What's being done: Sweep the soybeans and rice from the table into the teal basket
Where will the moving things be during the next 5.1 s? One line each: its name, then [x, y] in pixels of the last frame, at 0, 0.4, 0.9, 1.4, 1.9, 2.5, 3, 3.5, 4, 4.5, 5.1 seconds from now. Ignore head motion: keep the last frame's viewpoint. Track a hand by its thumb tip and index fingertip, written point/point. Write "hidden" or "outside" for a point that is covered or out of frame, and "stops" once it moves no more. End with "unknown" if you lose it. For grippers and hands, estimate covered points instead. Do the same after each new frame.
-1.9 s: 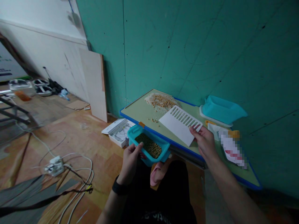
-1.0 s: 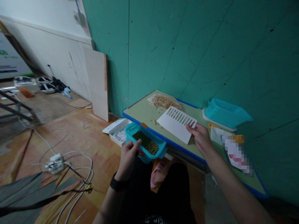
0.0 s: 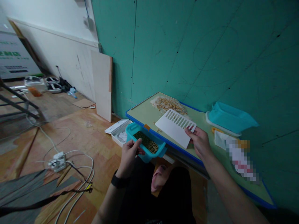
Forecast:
teal plastic basket with beans: [146, 142] [147, 144] [145, 142] [141, 140] [142, 140] [142, 140] [147, 143] [148, 145] [148, 145] [149, 145] [154, 148]
white slotted plastic scraper: [176, 127] [172, 128] [175, 121] [174, 124] [173, 125] [169, 124] [170, 121] [158, 123] [178, 127] [193, 121] [193, 116]
left hand: [143, 139]/[139, 148] [143, 140]/[140, 149] [141, 138]/[137, 147] [137, 136]/[134, 144] [138, 136]/[135, 144] [138, 136]/[135, 145] [143, 140]/[139, 149] [145, 145]/[142, 153] [145, 145]/[141, 154] [146, 146]/[142, 154] [152, 148]/[149, 157]
right hand: [184, 128]/[185, 128] [180, 129]/[181, 130] [182, 123]/[183, 123] [181, 125]/[182, 125] [180, 127]/[181, 128] [177, 129]/[178, 130] [178, 130]/[176, 128] [165, 134]/[159, 127] [190, 141]/[183, 132] [201, 134]/[199, 132] [199, 120]/[199, 123]

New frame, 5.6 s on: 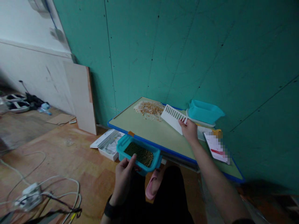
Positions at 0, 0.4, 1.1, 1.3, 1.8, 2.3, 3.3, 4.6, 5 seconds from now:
white slotted plastic scraper: [174, 119] [171, 120] [168, 120] [167, 120] [164, 121] [157, 128] [168, 116] [161, 113] [159, 114]
left hand: [136, 155]/[134, 165] [135, 156]/[134, 165] [135, 156]/[134, 166] [135, 156]/[134, 166] [135, 156]/[134, 166] [133, 149]/[130, 159] [134, 154]/[133, 164] stops
right hand: [179, 120]/[180, 123] [178, 121]/[177, 122] [173, 121]/[173, 121] [173, 121]/[173, 121] [170, 122]/[170, 121] [165, 130]/[164, 129] [173, 116]/[174, 117] [165, 113]/[166, 114] [163, 115]/[166, 114]

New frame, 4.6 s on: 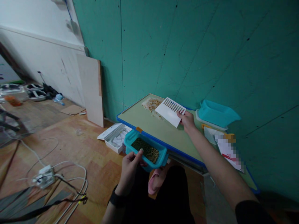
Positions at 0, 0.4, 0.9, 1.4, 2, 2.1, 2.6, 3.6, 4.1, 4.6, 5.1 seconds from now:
teal plastic basket with beans: [146, 149] [146, 150] [146, 150] [146, 150] [146, 150] [146, 150] [145, 150] [145, 150] [143, 150] [138, 148] [134, 147]
white slotted plastic scraper: [170, 111] [169, 112] [170, 112] [167, 113] [165, 113] [165, 113] [162, 114] [160, 116] [162, 122] [160, 115] [154, 122]
left hand: [142, 150]/[140, 160] [142, 150]/[140, 161] [142, 150]/[140, 160] [143, 151]/[140, 161] [143, 150]/[140, 160] [143, 151]/[140, 161] [142, 151]/[141, 161] [141, 150]/[139, 160] [137, 149]/[136, 159] [132, 148]/[132, 157] [129, 147]/[128, 156]
right hand: [175, 111]/[176, 112] [173, 113]/[175, 113] [175, 113]/[176, 112] [173, 113]/[174, 113] [170, 113]/[173, 113] [170, 113]/[172, 113] [168, 114]/[170, 113] [167, 116]/[168, 115] [170, 122]/[171, 121] [166, 117]/[168, 116] [163, 121]/[163, 120]

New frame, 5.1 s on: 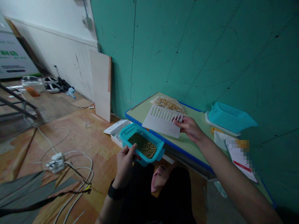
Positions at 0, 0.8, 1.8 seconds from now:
teal plastic basket with beans: [142, 144] [150, 147] [150, 148]
white slotted plastic scraper: [163, 121] [174, 108] [169, 108]
left hand: [137, 144]/[135, 152] [146, 149]/[143, 158] [145, 148]/[143, 157]
right hand: [174, 121]/[173, 120] [179, 108]/[179, 108] [174, 109]/[175, 109]

